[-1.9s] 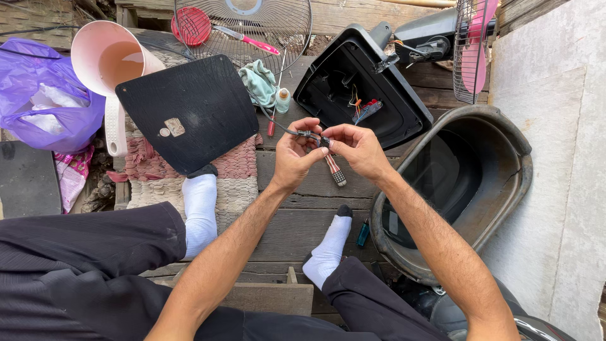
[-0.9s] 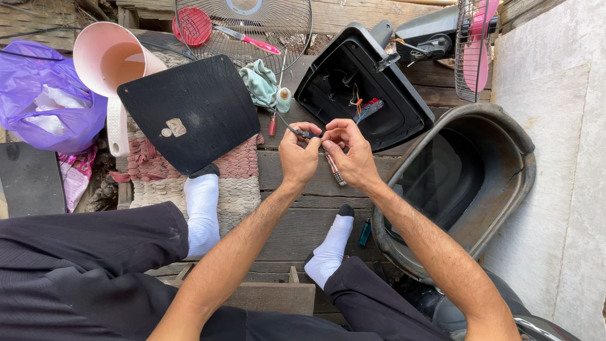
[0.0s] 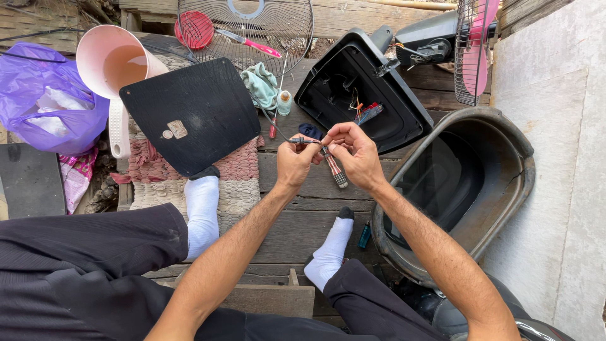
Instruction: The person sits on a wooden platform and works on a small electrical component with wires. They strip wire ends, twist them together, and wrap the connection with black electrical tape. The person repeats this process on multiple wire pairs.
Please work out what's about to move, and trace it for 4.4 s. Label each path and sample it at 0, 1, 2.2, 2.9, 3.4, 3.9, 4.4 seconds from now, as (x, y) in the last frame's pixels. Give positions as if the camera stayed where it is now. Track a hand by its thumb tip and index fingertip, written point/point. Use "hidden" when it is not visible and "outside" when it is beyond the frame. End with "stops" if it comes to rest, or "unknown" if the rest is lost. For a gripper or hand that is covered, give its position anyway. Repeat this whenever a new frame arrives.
black power cord with stripped wire ends: (298, 140) (303, 135) (306, 137) (306, 133) (317, 148) (310, 125) (303, 130)
left hand: (318, 143)/(319, 145) (318, 151)/(318, 141) (314, 153)/(318, 148) (318, 157)/(306, 162) (318, 154)/(311, 167) (322, 148)/(321, 138) (315, 143)/(320, 139)
right hand: (332, 146)/(330, 134) (326, 142)/(330, 129) (331, 145)/(331, 127) (322, 146)/(324, 147) (329, 140)/(328, 136) (330, 139)/(327, 132) (337, 135)/(331, 128)

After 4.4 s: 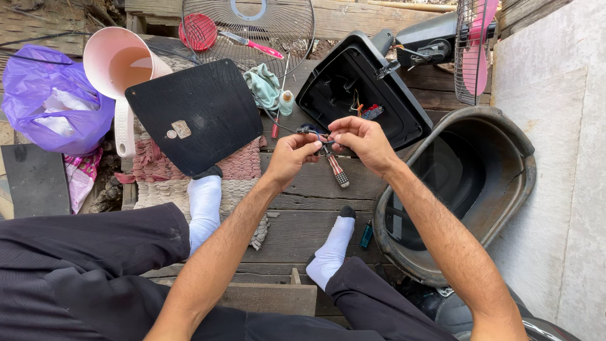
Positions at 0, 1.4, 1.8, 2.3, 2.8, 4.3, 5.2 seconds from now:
left hand: (317, 143)/(322, 140) (319, 152)/(319, 153) (321, 145)/(324, 148) (313, 142)/(320, 151) (312, 139)/(321, 151) (318, 140)/(316, 125) (319, 143)/(327, 126)
right hand: (339, 136)/(333, 129) (331, 147)/(328, 141) (333, 150)/(335, 138) (338, 143)/(337, 139) (326, 156)/(323, 148) (326, 138)/(343, 133) (327, 136)/(329, 127)

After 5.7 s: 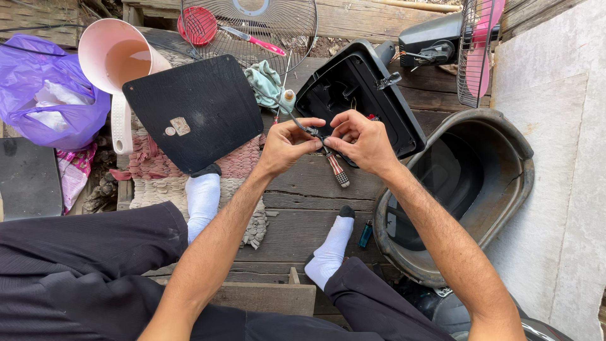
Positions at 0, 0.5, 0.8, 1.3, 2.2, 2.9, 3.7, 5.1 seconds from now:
left hand: (319, 145)/(321, 124) (315, 136)/(310, 127) (317, 141)/(321, 131) (325, 151)/(322, 137) (320, 149)/(320, 142) (314, 147)/(319, 141) (319, 153)/(317, 154) (309, 144)/(320, 141)
right hand: (327, 141)/(333, 125) (329, 134)/(331, 119) (333, 131)/(333, 121) (335, 132)/(332, 124) (324, 145)/(325, 140) (326, 146)/(325, 141) (326, 142)/(328, 141) (334, 134)/(334, 130)

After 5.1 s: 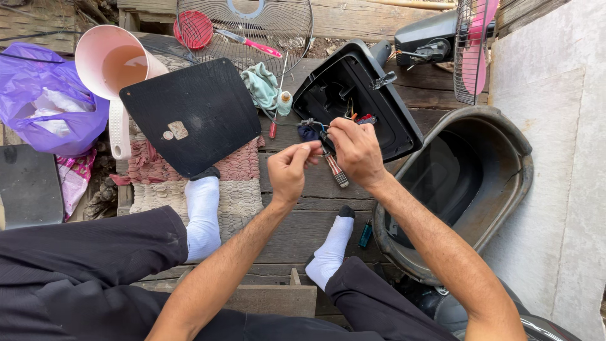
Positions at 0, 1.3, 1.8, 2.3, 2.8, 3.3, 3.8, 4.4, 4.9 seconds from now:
black power cord with stripped wire ends: (308, 122) (303, 133) (298, 138) (301, 137) (310, 139) (310, 133) (311, 127) (320, 126) (314, 129)
left hand: (307, 146)/(317, 142) (315, 144)/(317, 129) (315, 143)/(309, 137) (317, 141)/(311, 136) (317, 144)/(323, 134) (317, 141)/(321, 126) (318, 145)/(322, 122) (321, 147)/(330, 125) (320, 151)/(325, 123)
right hand: (331, 135)/(332, 131) (324, 150)/(325, 142) (319, 155)/(321, 143) (321, 153)/(322, 144) (322, 148)/(329, 134) (324, 146)/(326, 138) (323, 147)/(324, 140) (331, 143)/(332, 144) (330, 148)/(332, 145)

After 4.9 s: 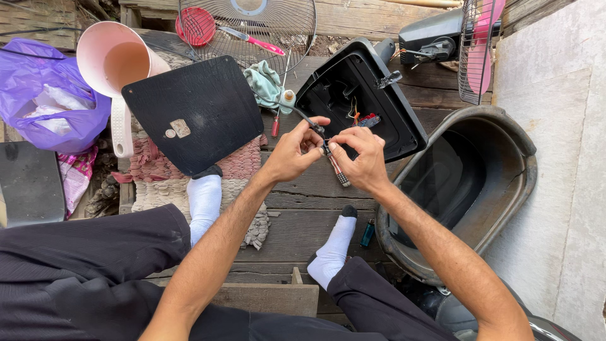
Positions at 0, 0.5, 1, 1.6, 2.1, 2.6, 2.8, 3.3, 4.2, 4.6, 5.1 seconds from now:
black power cord with stripped wire ends: (315, 127) (315, 127) (321, 117) (329, 134) (328, 135) (314, 126) (330, 127) (331, 139) (317, 127) (326, 131) (323, 133)
left hand: (321, 149)/(326, 121) (325, 149)/(325, 126) (304, 132)/(316, 118) (332, 141)/(332, 133) (328, 132)/(330, 136) (331, 146)/(330, 133) (335, 137)/(334, 129) (335, 149)/(332, 149) (329, 138)/(325, 120) (331, 139)/(325, 134) (324, 125)/(328, 135)
right hand: (331, 147)/(333, 144) (329, 150)/(335, 148) (343, 136)/(339, 135) (339, 138)/(335, 138) (338, 139)/(338, 136) (341, 132)/(342, 131) (340, 134)/(340, 133) (339, 140)/(339, 137) (338, 131)/(338, 128) (337, 135)/(339, 133) (335, 138)/(335, 135)

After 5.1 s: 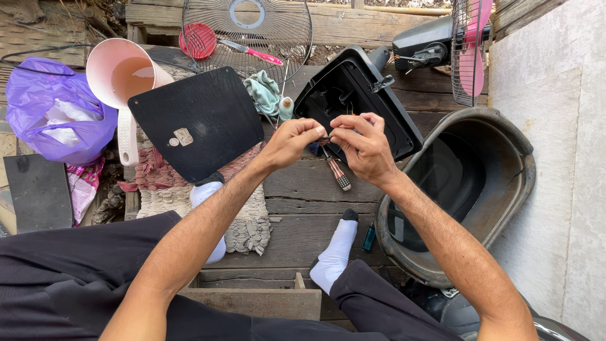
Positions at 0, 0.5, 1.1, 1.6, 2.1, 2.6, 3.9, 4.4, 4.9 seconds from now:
black power cord with stripped wire ends: (324, 138) (322, 137) (324, 145) (322, 153) (303, 175) (294, 152) stops
left hand: (322, 129)/(327, 139) (320, 127)/(328, 134) (320, 143)/(320, 140) (313, 161)/(315, 146) (298, 171)/(301, 167) (279, 166)/(281, 162) (186, 75)/(186, 50) (258, 78)/(257, 67) (332, 60)/(336, 48)
right hand: (332, 141)/(333, 138) (335, 138)/(329, 131) (331, 150)/(339, 110) (331, 158)/(327, 134) (319, 172)/(314, 164) (313, 166)/(307, 161) (235, 79)/(234, 73) (347, 45)/(349, 19) (397, 52)/(402, 46)

